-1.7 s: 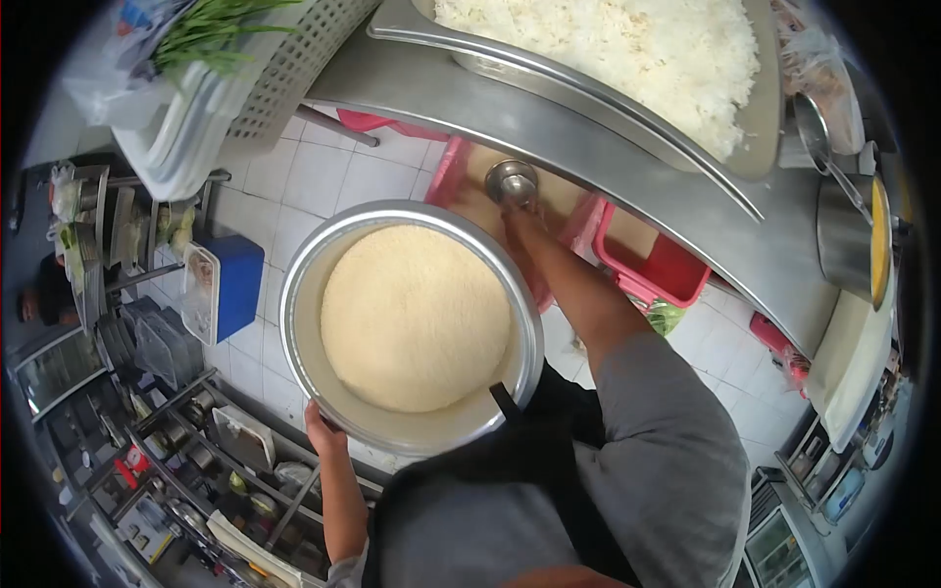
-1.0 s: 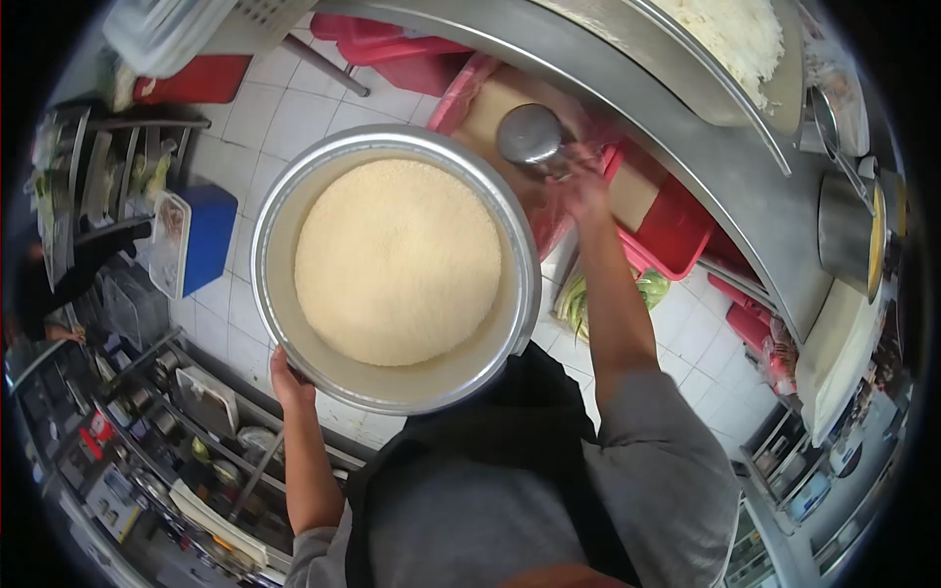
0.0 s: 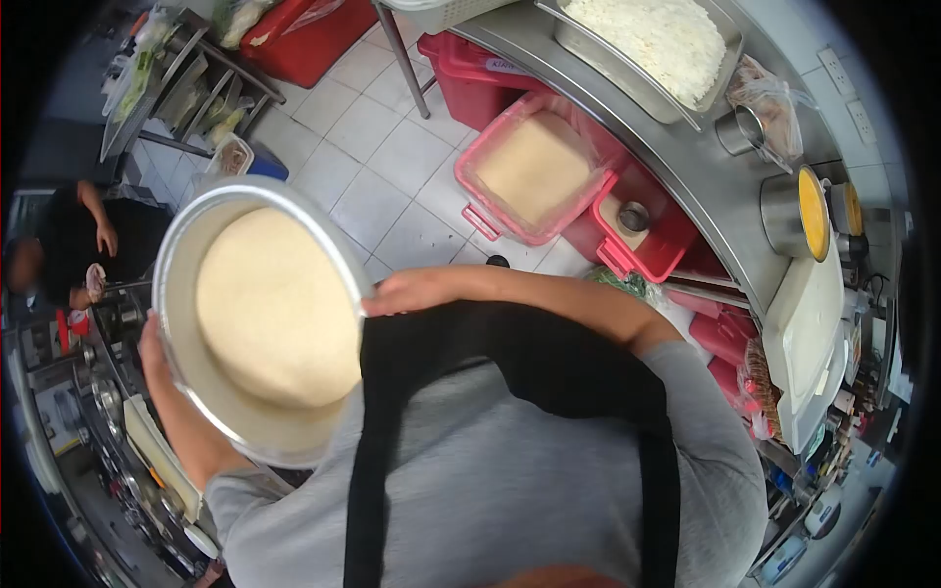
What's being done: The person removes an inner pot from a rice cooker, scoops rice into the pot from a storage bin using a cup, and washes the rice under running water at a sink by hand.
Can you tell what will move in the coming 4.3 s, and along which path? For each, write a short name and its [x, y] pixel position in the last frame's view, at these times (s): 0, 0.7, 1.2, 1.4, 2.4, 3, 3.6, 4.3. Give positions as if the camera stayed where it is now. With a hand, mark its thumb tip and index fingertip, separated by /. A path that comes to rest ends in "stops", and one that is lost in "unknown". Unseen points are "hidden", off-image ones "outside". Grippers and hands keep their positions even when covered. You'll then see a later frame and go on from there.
large metal inner pot of rice: [268, 320] [315, 452] [327, 467] [319, 451] [252, 361] [236, 327] [226, 334] [237, 316]
red bin lid with handle and label: [478, 60] [478, 60] [478, 60] [478, 60] [478, 60] [448, 82] [372, 87] [538, 155]
left hand: [154, 313]/[168, 309] [209, 459]/[211, 466] [212, 484]/[209, 481] [205, 455]/[198, 455] [158, 331]/[159, 346] [152, 289]/[153, 302] [141, 307]/[150, 314] [148, 281]/[157, 288]
right hand: [365, 306]/[381, 323] [533, 112]/[529, 112] [545, 82]/[543, 85] [546, 80]/[544, 83] [527, 62]/[534, 73] [474, 82]/[470, 91] [372, 149]/[365, 122] [521, 194]/[529, 164]

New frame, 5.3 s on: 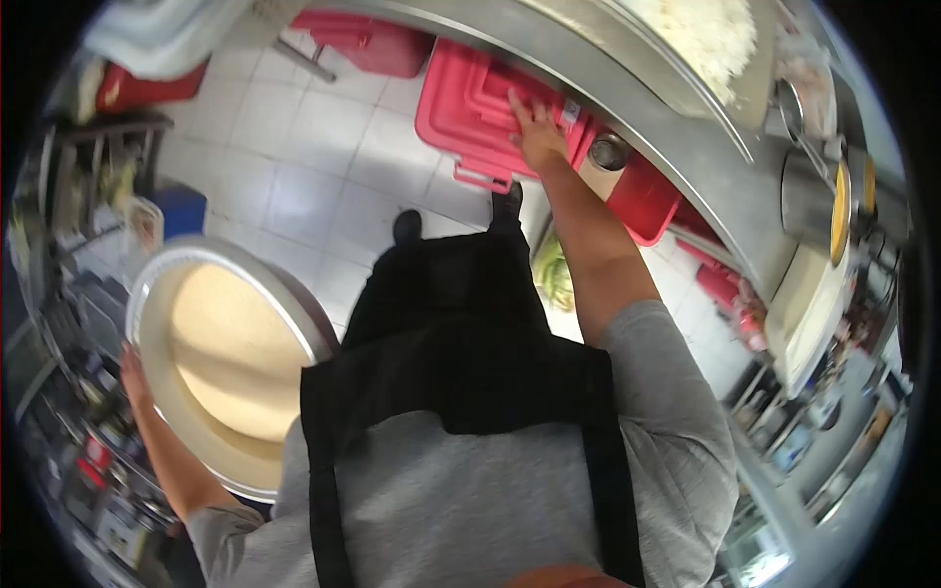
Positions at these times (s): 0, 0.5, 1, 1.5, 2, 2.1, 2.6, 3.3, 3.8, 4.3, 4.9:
large metal inner pot of rice: [228, 365] [378, 441] [421, 494] [417, 492] [424, 460] [425, 458] [395, 370] [804, 414] [831, 351] [836, 339] [836, 339]
red plastic rice bin: [629, 184] [629, 184] [629, 184] [629, 184] [629, 184] [629, 184] [629, 184] [629, 184] [629, 184] [629, 184] [649, 206]
left hand: [129, 352]/[129, 343] [261, 453]/[258, 453] [352, 516]/[345, 518] [353, 536]/[341, 523] [326, 476]/[325, 480] [324, 475]/[318, 480] [248, 474]/[233, 462] [874, 407]/[881, 376] [880, 310]/[889, 288] [634, 255]/[625, 250] [597, 195]/[572, 185]
right hand: [509, 134]/[516, 90] [660, 199]/[683, 183] [630, 168]/[643, 149] [594, 196]/[596, 182] [508, 430]/[514, 429] [509, 429]/[515, 429] [613, 375]/[603, 342] [843, 442]/[853, 426] [851, 387]/[856, 379] [847, 447]/[851, 443] [634, 286]/[656, 255]

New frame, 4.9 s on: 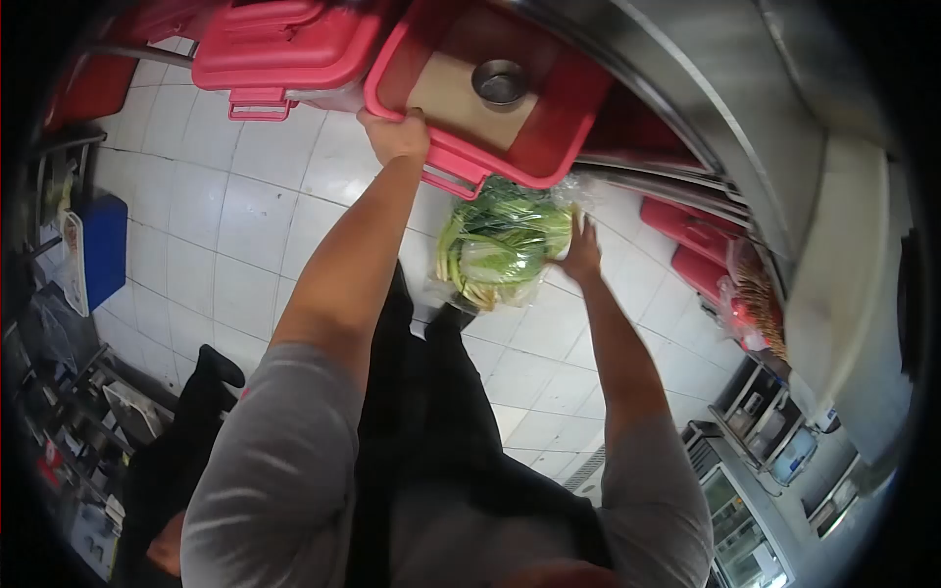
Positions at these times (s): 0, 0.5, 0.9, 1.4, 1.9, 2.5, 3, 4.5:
small steel cup: [500, 82] [500, 82] [500, 82] [476, 116] [408, 263] [336, 255] [307, 257] hidden
red plastic rice bin: [485, 91] [485, 92] [486, 95] [466, 126] [389, 281] [330, 260] [300, 251] [204, 384]
red bin lid with white label: hidden hidden hidden hidden [486, 14] [486, 14] [486, 14] [287, 408]
plastic bag of green vegetables: [507, 243] [501, 247] [541, 253] [570, 241] stops
left hand: [415, 109]/[375, 105] [415, 109]/[377, 99] [419, 116]/[378, 109] [399, 207]/[366, 203] [269, 315]/[261, 314] [223, 355]/[217, 355] [190, 326]/[176, 328] [307, 474]/[281, 424]
right hand: [544, 262]/[579, 213] [578, 247]/[575, 251] [629, 290]/[629, 288] [608, 164]/[602, 163] [545, 228]/[521, 227] [513, 84]/[518, 102] [561, 8]/[560, 15] [317, 328]/[268, 275]

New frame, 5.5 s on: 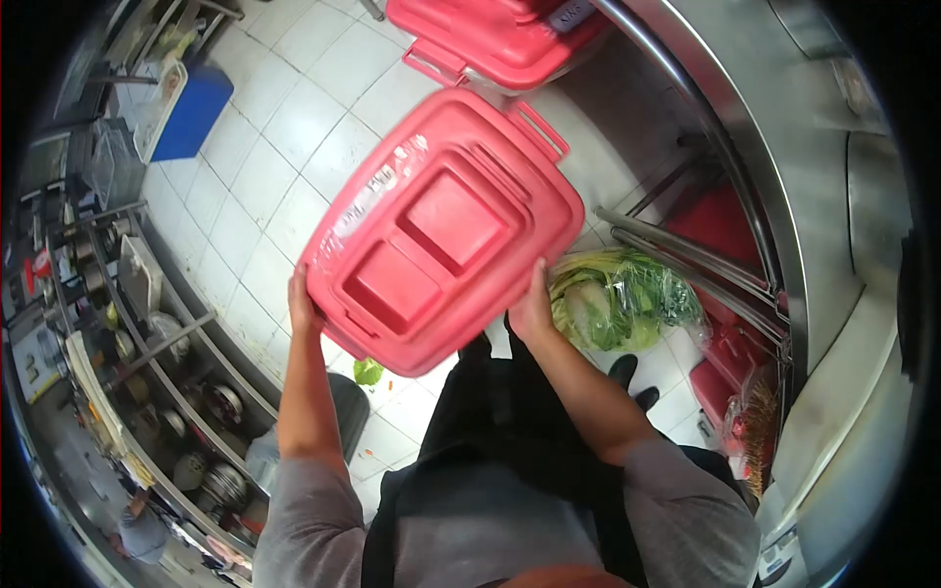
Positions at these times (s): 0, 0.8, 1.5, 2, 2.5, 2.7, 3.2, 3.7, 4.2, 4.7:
large metal inner pot of rice: hidden hidden hidden hidden outside outside [455, 568] outside outside outside
red plastic rice bin: [445, 238] [621, 183] [674, 234] [674, 234] [674, 234] hidden hidden hidden hidden hidden
red bin lid with white label: [441, 231] [618, 169] [675, 206] [675, 206] [675, 206] hidden hidden hidden hidden hidden
left hand: [300, 263]/[315, 257] [511, 144]/[520, 152] unknown
right hand: [545, 261]/[523, 253] [671, 179]/[688, 183] unknown

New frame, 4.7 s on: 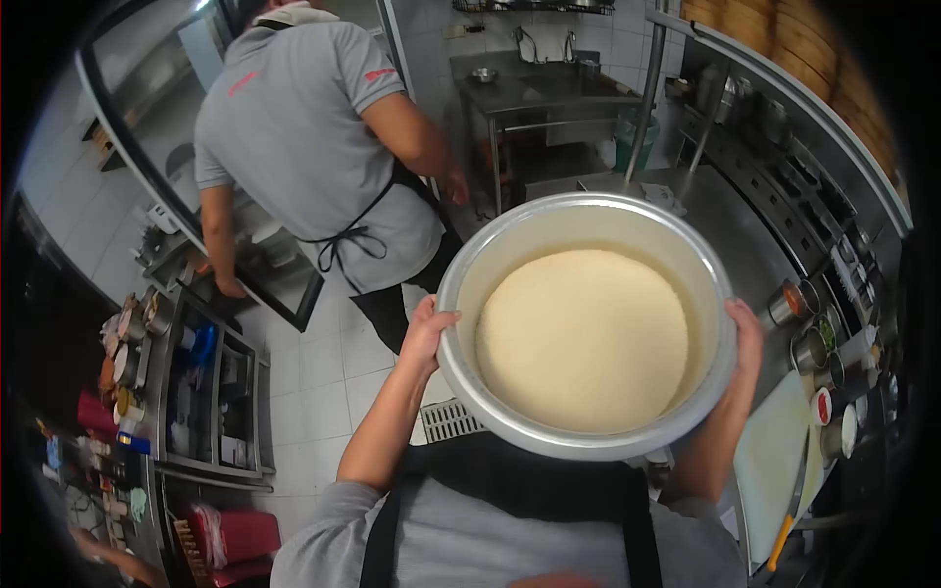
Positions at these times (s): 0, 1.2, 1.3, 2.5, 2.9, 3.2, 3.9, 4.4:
large metal inner pot of rice: [585, 326] [543, 163] [535, 155] [561, 84] [583, 81] [590, 75] stops
left hand: [456, 314]/[453, 301] [467, 123]/[465, 126] [463, 117]/[462, 120] [520, 69]/[518, 69] [542, 68]/[539, 68] [556, 65]/[552, 65] [566, 64]/[560, 63] [571, 66]/[561, 65]
right hand: [730, 304]/[724, 298] [631, 141]/[624, 144] [619, 134]/[616, 137] [602, 76]/[604, 78] [621, 72]/[622, 75] [624, 65]/[623, 67] [616, 56]/[619, 59] [569, 52]/[570, 57]

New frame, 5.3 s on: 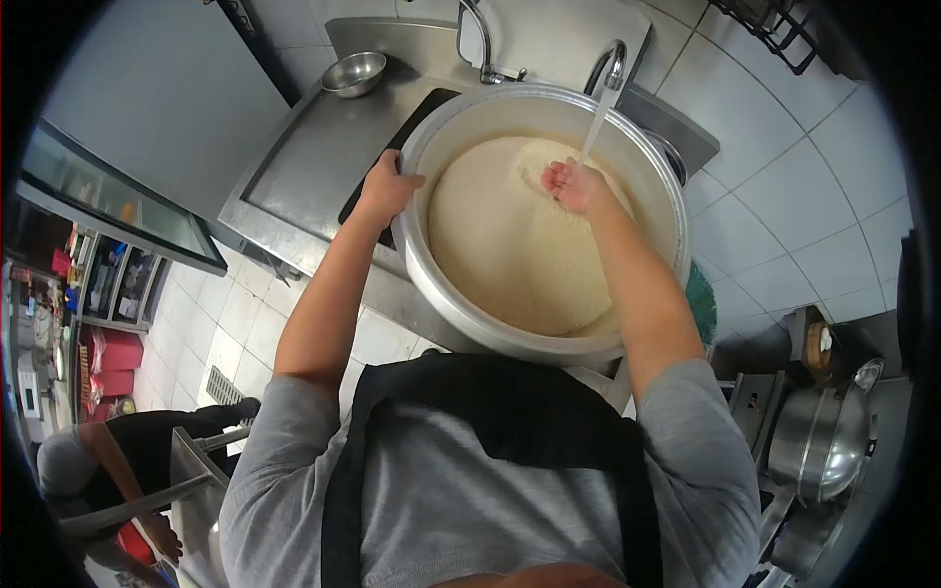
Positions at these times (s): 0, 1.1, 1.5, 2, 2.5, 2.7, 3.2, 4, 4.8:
large metal inner pot of rice: [540, 223] [538, 226] [538, 226] [536, 228] [534, 221] [532, 220] [532, 217] [532, 216] [523, 199]
left hand: [419, 179]/[401, 157] [501, 140]/[508, 117] [500, 166]/[500, 146] [424, 154]/[406, 138] [417, 189]/[414, 154] [417, 187]/[414, 152] [417, 188]/[411, 153] [418, 189]/[412, 153] [424, 200]/[403, 174]
right hand: [570, 150]/[561, 155] [541, 147]/[552, 154] [500, 157]/[517, 162] [585, 120]/[575, 125] [528, 192]/[533, 167] [547, 238]/[533, 222] [524, 223]/[517, 208] [490, 146]/[493, 150] [522, 233]/[513, 218]

